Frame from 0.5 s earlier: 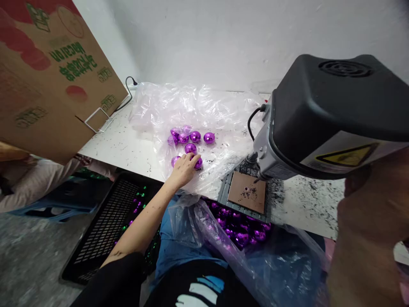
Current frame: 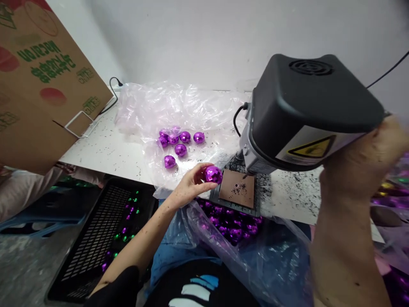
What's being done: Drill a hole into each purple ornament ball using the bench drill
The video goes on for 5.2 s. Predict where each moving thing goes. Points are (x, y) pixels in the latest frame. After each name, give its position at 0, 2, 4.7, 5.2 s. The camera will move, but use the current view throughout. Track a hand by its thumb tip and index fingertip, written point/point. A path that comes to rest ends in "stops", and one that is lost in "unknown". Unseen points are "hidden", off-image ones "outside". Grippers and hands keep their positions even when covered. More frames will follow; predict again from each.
purple ornament ball: (213, 175) (240, 182) hidden hidden
left hand: (218, 186)/(214, 168) (246, 189)/(241, 175) (205, 153)/(207, 149) (207, 147)/(207, 139)
right hand: (372, 104)/(339, 132) (367, 122)/(334, 138) unknown

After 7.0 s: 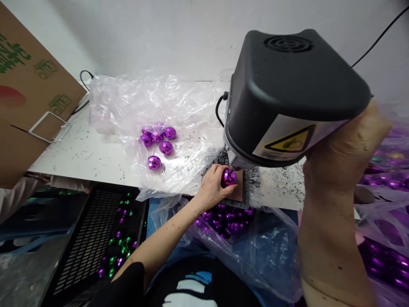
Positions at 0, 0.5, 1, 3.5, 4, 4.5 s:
purple ornament ball: (154, 163) (154, 163) (154, 163) (155, 162) (198, 181) (222, 175)
drill feed lever with red grip: hidden (368, 121) (306, 193) hidden (363, 97) (350, 128)
left hand: (233, 183)/(230, 169) (233, 184)/(229, 170) (233, 184)/(230, 170) (160, 163)/(155, 153) (196, 175)/(202, 166) (227, 182)/(222, 167)
right hand: (366, 83)/(315, 120) (350, 106)/(314, 125) (287, 182)/(283, 175) unknown

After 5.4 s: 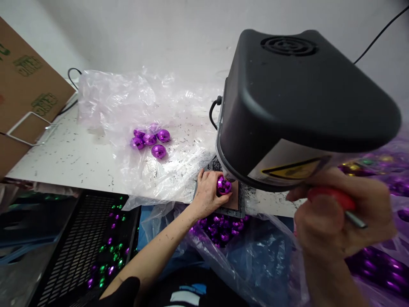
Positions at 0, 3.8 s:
purple ornament ball: (158, 152) (165, 165)
left hand: (228, 192)/(227, 180) (157, 155)/(174, 149)

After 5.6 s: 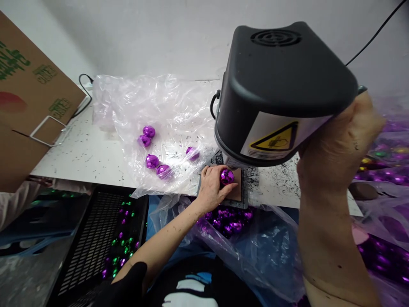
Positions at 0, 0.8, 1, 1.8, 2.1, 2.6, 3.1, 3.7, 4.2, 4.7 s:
purple ornament ball: (192, 153) (192, 153) (192, 153) (192, 153) (192, 153) (192, 153) (194, 150) (202, 173) (217, 173) (225, 176)
drill feed lever with red grip: (360, 91) (308, 194) (305, 197) (277, 190) (333, 165) (351, 125) (348, 125) (348, 103) stops
left hand: (235, 183)/(228, 171) (233, 184)/(231, 172) (232, 183)/(231, 174) (233, 182)/(228, 171) (234, 183)/(228, 170) (240, 243)/(236, 206) (190, 156)/(200, 147) (195, 164)/(209, 166) (223, 175)/(219, 167) (233, 184)/(227, 170)
right hand: (347, 84)/(304, 113) (287, 179)/(281, 182) (283, 178)/(278, 190) (267, 182)/(263, 177) (320, 146)/(300, 151) (338, 100)/(315, 135) (330, 101)/(309, 130) (326, 76)/(308, 112) (329, 78)/(311, 115) (338, 76)/(310, 114)

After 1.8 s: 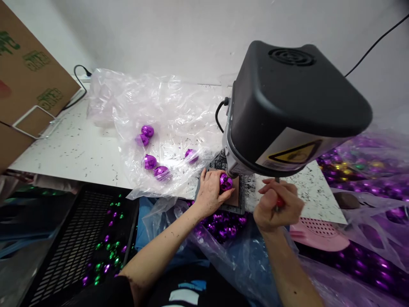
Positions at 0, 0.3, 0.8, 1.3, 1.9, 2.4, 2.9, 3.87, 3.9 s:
purple ornament ball: (191, 156) (191, 156) (191, 156) (194, 153) (203, 177) (217, 178) (224, 181) stops
drill feed lever with red grip: (278, 198) (337, 179) (357, 143) (353, 143) (353, 122) (353, 122) (354, 122) (307, 208) (306, 208)
left hand: (231, 187)/(227, 176) (232, 188)/(227, 175) (236, 250)/(234, 212) (189, 158)/(200, 151) (197, 167)/(210, 170) (222, 180)/(218, 171) (231, 190)/(226, 175) stops
right hand: (268, 190)/(264, 185) (327, 160)/(304, 163) (350, 120)/(320, 148) (340, 119)/(314, 143) (336, 96)/(313, 127) (340, 98)/(316, 129) (350, 97)/(315, 128) (283, 191)/(282, 187) (283, 190)/(281, 187)

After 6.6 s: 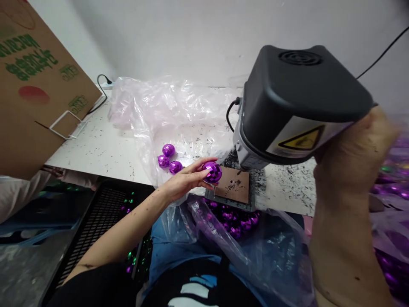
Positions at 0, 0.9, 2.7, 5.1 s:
purple ornament ball: (212, 172) (237, 179) (236, 179) hidden
purple ornament ball: (176, 168) (176, 168) (176, 168) (225, 176)
drill feed lever with red grip: hidden (374, 105) (307, 199) hidden
left hand: (212, 170)/(218, 158) (240, 187)/(238, 172) (241, 187)/(241, 174) (229, 175)/(227, 171)
right hand: (349, 96)/(328, 125) (349, 93)/(326, 123) (284, 191)/(282, 188) unknown

